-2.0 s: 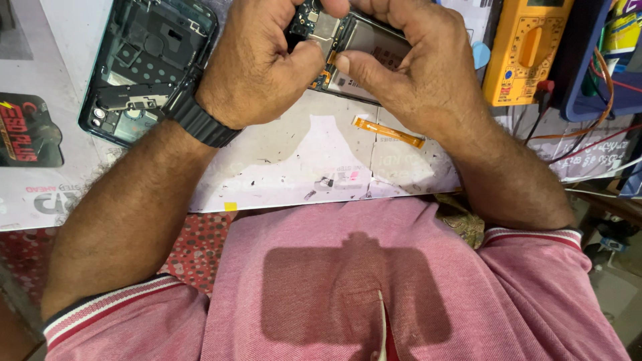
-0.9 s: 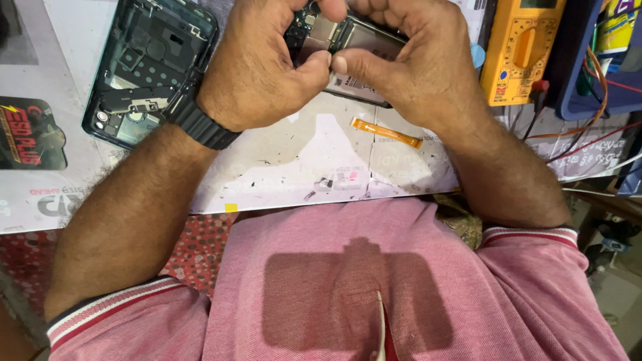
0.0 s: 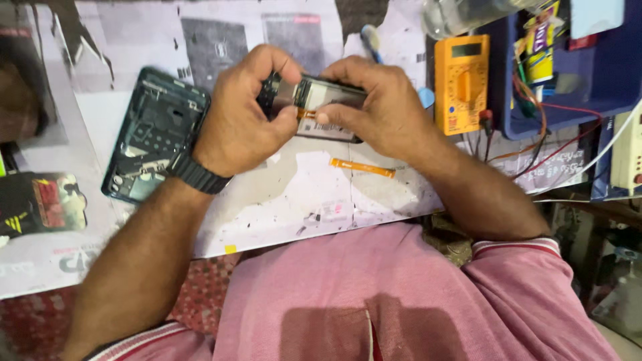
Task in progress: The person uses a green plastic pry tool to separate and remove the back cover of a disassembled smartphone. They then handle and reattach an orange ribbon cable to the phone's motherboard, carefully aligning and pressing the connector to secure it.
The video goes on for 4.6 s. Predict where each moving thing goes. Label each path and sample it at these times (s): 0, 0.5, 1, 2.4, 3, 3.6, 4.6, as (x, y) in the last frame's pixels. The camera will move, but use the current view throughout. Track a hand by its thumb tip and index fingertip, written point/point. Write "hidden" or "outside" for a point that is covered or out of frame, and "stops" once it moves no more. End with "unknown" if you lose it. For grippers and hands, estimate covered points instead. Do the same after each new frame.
opened smartphone body with battery and motherboard: (313, 104) (312, 104) (307, 103) (308, 96) (310, 92) (307, 96) (314, 98)
left hand: (291, 102)/(291, 77) (277, 102)/(285, 80) (272, 100)/(287, 76) (280, 93)/(267, 102) (283, 87)/(276, 58) (282, 98)/(278, 66) (297, 98)/(306, 70)
right hand: (318, 120)/(322, 85) (317, 114)/(322, 86) (314, 114)/(318, 84) (330, 134)/(333, 108) (342, 135)/(336, 124) (330, 138)/(335, 118) (327, 114)/(321, 103)

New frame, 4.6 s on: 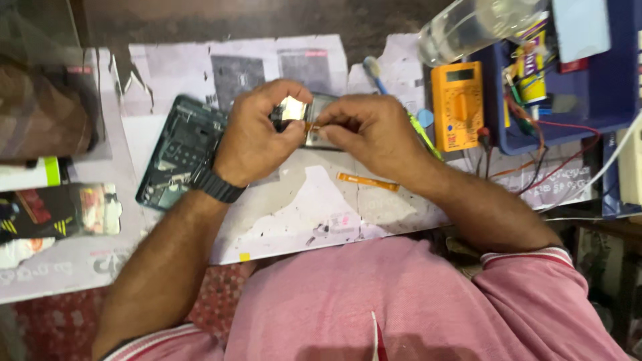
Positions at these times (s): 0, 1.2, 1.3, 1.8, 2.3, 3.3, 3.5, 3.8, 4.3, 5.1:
left hand: (299, 120)/(306, 98) (281, 119)/(288, 97) (280, 119)/(288, 98) (282, 124)/(285, 96) (280, 126)/(288, 98) (286, 123)/(290, 96) (287, 122)/(289, 96) (289, 123)/(291, 92) (288, 122)/(290, 92) (286, 123)/(286, 96)

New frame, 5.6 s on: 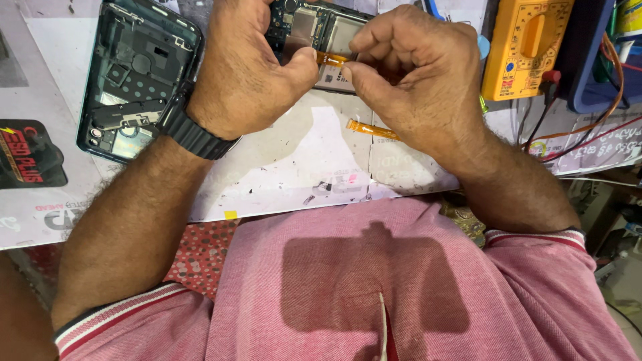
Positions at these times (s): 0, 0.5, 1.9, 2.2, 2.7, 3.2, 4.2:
left hand: (305, 50)/(307, 10) (301, 49)/(302, 31) (313, 50)/(309, 27) (307, 46)/(303, 35) (294, 44)/(297, 44) (293, 46)/(298, 47) (310, 50)/(307, 34)

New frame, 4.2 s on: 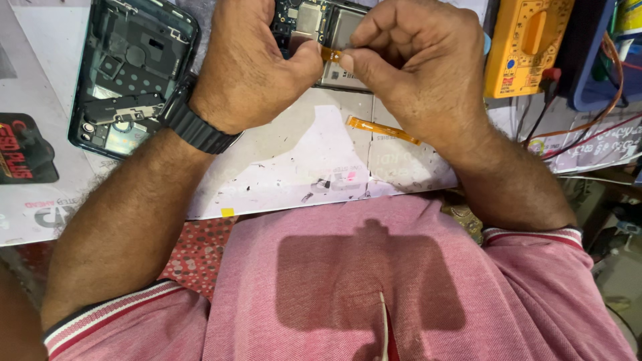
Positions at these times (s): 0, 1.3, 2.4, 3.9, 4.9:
opened smartphone body with battery and motherboard: (331, 44) (331, 46) (329, 48) (342, 62) (333, 49)
orange ribbon cable: (334, 56) (334, 60) (334, 60) (333, 73) (349, 80)
left hand: (311, 41)/(308, 24) (313, 46)/(309, 14) (310, 49)/(310, 24) (319, 59)/(316, 31) (310, 46)/outside
right hand: (344, 50)/(356, 47) (352, 53)/(357, 36) (347, 64)/(356, 41) (346, 72)/(353, 32) (338, 56)/(351, 20)

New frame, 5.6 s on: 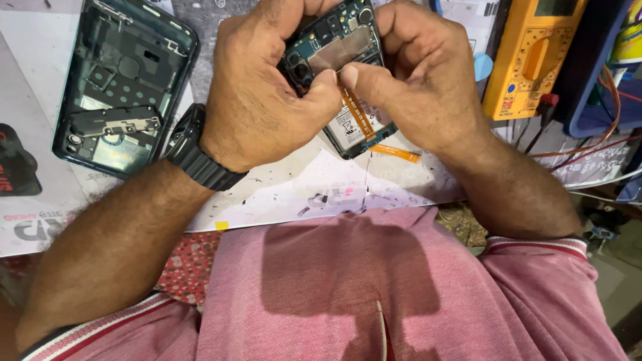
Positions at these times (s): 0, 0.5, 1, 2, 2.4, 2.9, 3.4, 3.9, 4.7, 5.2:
opened smartphone body with battery and motherboard: (343, 80) (342, 84) (342, 84) (340, 84) (341, 85) (343, 97) (354, 102) (333, 87) (337, 97) (341, 95)
orange ribbon cable: (357, 112) (357, 119) (357, 123) (355, 125) (350, 109) (353, 124) (356, 123) (332, 110) (335, 122) (338, 118)
left hand: (321, 71)/(328, 20) (325, 71)/(331, 25) (323, 72)/(333, 27) (322, 72)/(333, 27) (302, 64)/(327, 24) (318, 75)/(334, 40) (330, 68)/(331, 64) (326, 41)/(312, 33) (340, 65)/(345, 10) (320, 48)/(323, 29)
right hand: (350, 76)/(361, 60) (345, 76)/(353, 64) (349, 74)/(356, 65) (342, 72)/(348, 66) (348, 69)/(349, 61) (341, 71)/(346, 72) (363, 62)/(362, 46) (343, 55)/(344, 47) (345, 59)/(362, 35) (370, 74)/(359, 57)

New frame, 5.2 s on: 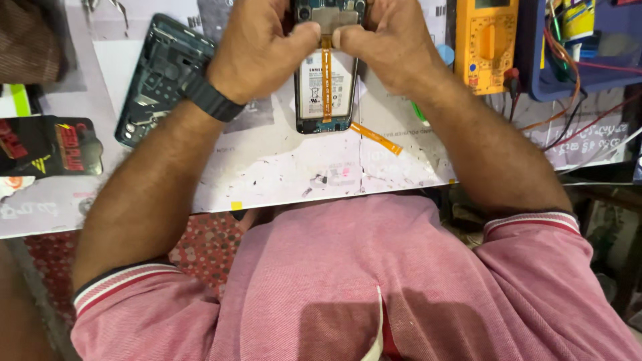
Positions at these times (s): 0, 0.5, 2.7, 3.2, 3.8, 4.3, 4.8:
opened smartphone body with battery and motherboard: (327, 60) (330, 67) (328, 53) (349, 58) (342, 45) stops
orange ribbon cable: (327, 79) (330, 85) (339, 49) (359, 50) (341, 46) (342, 50) (342, 52)
left hand: (310, 26)/(312, 14) (309, 33)/(301, 47) unknown
right hand: (345, 41)/(335, 26) (345, 45)/(339, 35) (369, 77)/(363, 38) (403, 44)/(382, 16) (349, 50)/(358, 6) (356, 41)/(360, 21) (358, 33)/(361, 26)

